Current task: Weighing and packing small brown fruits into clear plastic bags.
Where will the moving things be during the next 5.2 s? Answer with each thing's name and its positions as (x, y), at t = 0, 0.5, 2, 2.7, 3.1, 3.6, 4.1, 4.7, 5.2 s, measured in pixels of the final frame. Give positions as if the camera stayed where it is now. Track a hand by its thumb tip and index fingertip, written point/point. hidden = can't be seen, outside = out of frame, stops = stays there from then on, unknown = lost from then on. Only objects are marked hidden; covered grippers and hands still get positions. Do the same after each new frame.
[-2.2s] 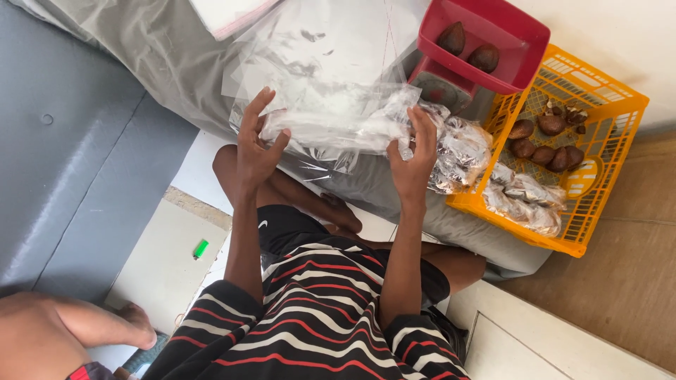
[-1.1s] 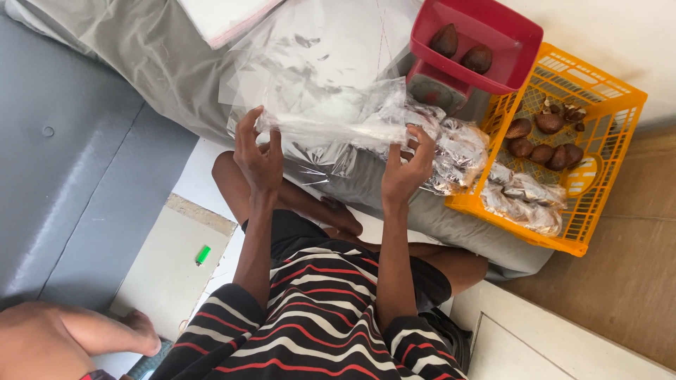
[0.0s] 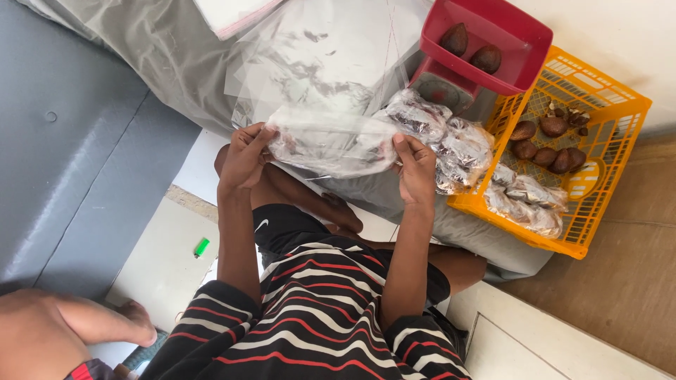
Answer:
clear plastic bag: (332, 142) (331, 146) (302, 115) (311, 123) (307, 126) (304, 124) (301, 120) (293, 134) (309, 123)
pointed brown fruit: (455, 40) (455, 40) (455, 40) (447, 35) (454, 32) (366, 15) (296, 130) stops
left hand: (271, 130)/(276, 130) (259, 122)/(252, 132) (270, 113)/(261, 95) (288, 134)/(276, 115) (287, 139)/(271, 114) (288, 139)/(267, 111) (292, 143)/(272, 109) stops
right hand: (399, 137)/(396, 136) (407, 137)/(397, 142) (395, 109)/(394, 99) (430, 41)/(464, 42) (444, 33)/(474, 37) (366, 44)/(368, 4) (308, 141)/(298, 114) (310, 130)/(297, 111) (368, 74)/(362, 57)

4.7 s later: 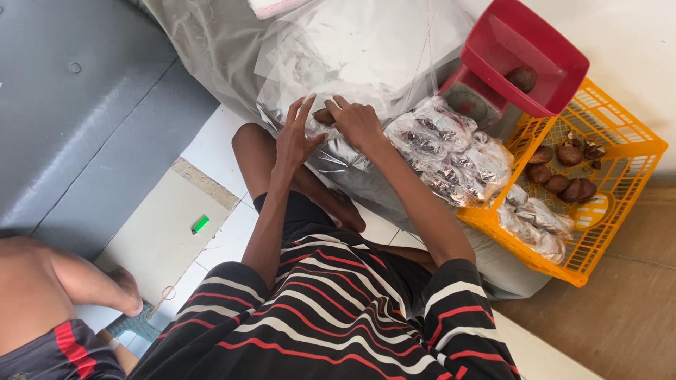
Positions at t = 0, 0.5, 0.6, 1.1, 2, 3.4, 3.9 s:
clear plastic bag: (325, 125) (344, 117) (344, 118) (347, 119) (347, 118) (336, 121) (337, 119)
pointed brown fruit: (325, 116) (342, 126) stops
round brown fruit: (521, 79) (521, 79) (521, 79) (521, 79) (524, 83) (357, 110) (382, 132)
left hand: (326, 137)/(315, 96) (325, 138)/(312, 96) (325, 137)/(312, 97) (325, 137)/(312, 100) (324, 139)/(310, 101) (324, 136)/(311, 99) (310, 117)/(283, 98)
right hand: (340, 124)/(331, 103) (419, 78)/(417, 61) (467, 65)/(470, 44) (529, 76)/(555, 71) (507, 81)/(540, 85) (365, 116)/(354, 99) (376, 111)/(383, 90)

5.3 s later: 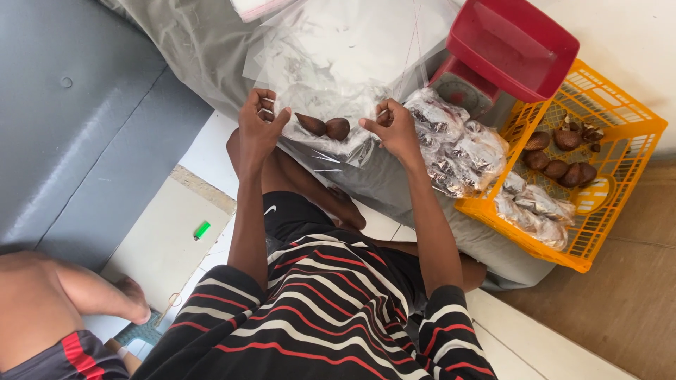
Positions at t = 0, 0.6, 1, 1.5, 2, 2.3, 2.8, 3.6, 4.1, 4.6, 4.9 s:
clear plastic bag: (325, 125) (330, 115) (326, 132) (331, 137) (344, 140) (342, 139) (345, 131) (340, 133) (336, 130) (345, 129) (353, 131)
left hand: (286, 107)/(276, 97) (266, 105)/(262, 98) (273, 111)/(267, 108) (291, 120)/(284, 119) (302, 122)/(299, 116) (303, 124)/(292, 119) (279, 118)/(278, 112) (275, 119)/(280, 117) (272, 114)/(269, 114) (263, 112)/(280, 106) (295, 123)/(294, 114)
right hand: (364, 121)/(375, 116) (394, 126)/(397, 119) (376, 136)/(379, 136) (374, 132)/(375, 137) (386, 133)/(396, 133) (392, 134)/(403, 138) (419, 143)/(421, 132) (400, 143)/(404, 148) (399, 140)/(397, 140) (419, 137)/(416, 131) (410, 132)/(416, 129)

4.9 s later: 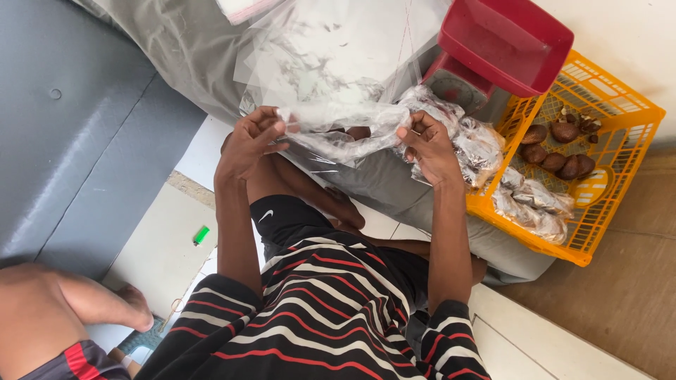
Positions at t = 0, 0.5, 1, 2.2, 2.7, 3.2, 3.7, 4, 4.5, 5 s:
clear plastic bag: (342, 131) (338, 142) (334, 134) (331, 135) (332, 136) (313, 103) (318, 75) (317, 68) (322, 60) (310, 57)
pointed brown fruit: (335, 133) hidden hidden hidden hidden (295, 125) (294, 91) (292, 76) (300, 85) (296, 44)
round brown fruit: (358, 133) (358, 133) hidden hidden hidden (324, 131) (322, 94) (323, 78) (333, 89) (327, 47)
left hand: (283, 125)/(283, 116) (294, 137)/(282, 130) (270, 133)/(269, 126) (269, 126)/(269, 123) (266, 149)/(269, 128) (257, 85)/(254, 67) (271, 51)/(260, 49) (251, 44)/(244, 37) (243, 12)/(244, 1) (253, 55)/(243, 43)
right hand: (399, 129)/(406, 125) (386, 134)/(401, 137) (402, 137)/(410, 138) (395, 134)/(394, 138) (405, 155)/(404, 135) (373, 107)/(379, 87) (368, 62)/(385, 61) (390, 59)/(396, 57) (406, 39)/(404, 26) (368, 74)/(374, 68)

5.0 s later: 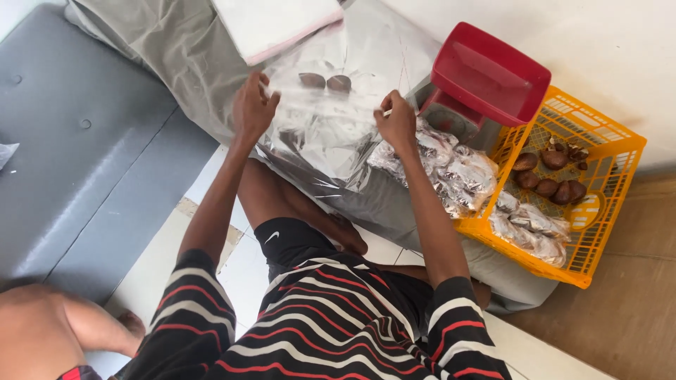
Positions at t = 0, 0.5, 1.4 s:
left hand: (274, 95)/(266, 85) (277, 103)/(273, 101) (274, 106)/(271, 104)
right hand: (378, 112)/(383, 107) (358, 120)/(364, 120) (389, 114)/(392, 113)

